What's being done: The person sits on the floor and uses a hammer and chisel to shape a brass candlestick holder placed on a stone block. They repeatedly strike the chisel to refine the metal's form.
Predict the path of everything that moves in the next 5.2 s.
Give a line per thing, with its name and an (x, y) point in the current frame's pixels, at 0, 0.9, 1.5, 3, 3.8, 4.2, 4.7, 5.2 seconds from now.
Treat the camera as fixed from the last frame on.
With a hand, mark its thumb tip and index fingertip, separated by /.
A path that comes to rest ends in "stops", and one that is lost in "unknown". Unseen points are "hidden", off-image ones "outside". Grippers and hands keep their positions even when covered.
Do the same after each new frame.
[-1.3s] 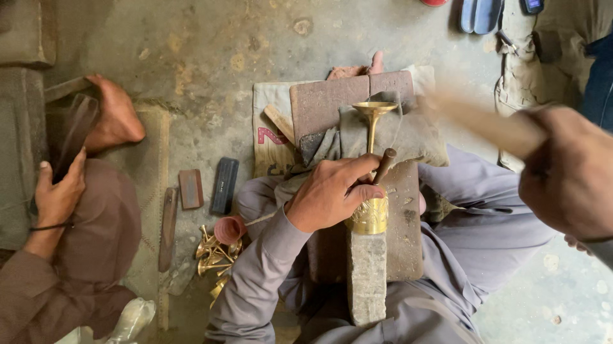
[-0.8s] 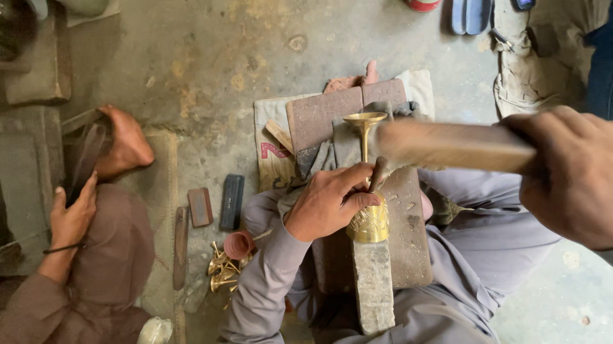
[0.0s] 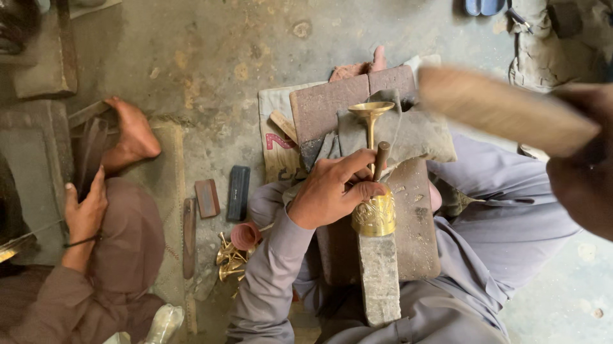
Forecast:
wooden mallet stick: (517, 115) (562, 81) (465, 131) (527, 206) (530, 205) (526, 166) (433, 193) (442, 171)
small metal chisel: (380, 162) (373, 160) (372, 166) (284, 244) (322, 216) (352, 203) hidden hidden
left hand: (386, 189)/(375, 164) (382, 187)/(374, 166) (380, 191)/(374, 171) (303, 248)/(290, 237) (344, 220)/(329, 207) (371, 205)/(356, 200) (370, 205)/(357, 203) (385, 205)/(368, 199)
right hand: (549, 151)/(532, 109) (510, 137)/(518, 100) (537, 137)/(513, 106) (500, 223)/(523, 214) (500, 228)/(520, 219) (501, 209)/(525, 192) (482, 179)/(472, 144) (511, 181)/(495, 143)

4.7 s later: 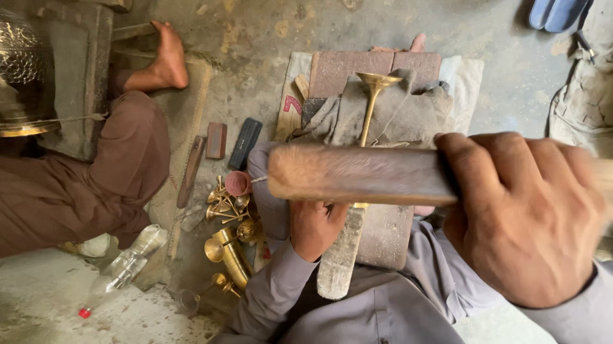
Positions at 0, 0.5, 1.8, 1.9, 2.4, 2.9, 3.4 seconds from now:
wooden mallet stick: (402, 176) (428, 165) (521, 153) (524, 146) (484, 133) (517, 94) (477, 116)
small metal chisel: hidden hidden (388, 133) (398, 135) (405, 141) (391, 141) (387, 140)
left hand: (355, 187)/(343, 182) (364, 187)/(351, 178) (393, 155)/(382, 132) (397, 159)/(390, 136) (399, 164)/(399, 137) (393, 164)/(383, 141) (392, 162)/(381, 139)
right hand: (457, 176)/(453, 132) (496, 195)/(489, 147) (529, 195)/(549, 162) (537, 185)/(555, 151) (528, 161)/(529, 129) (538, 138)/(549, 92) (539, 132)/(528, 95)

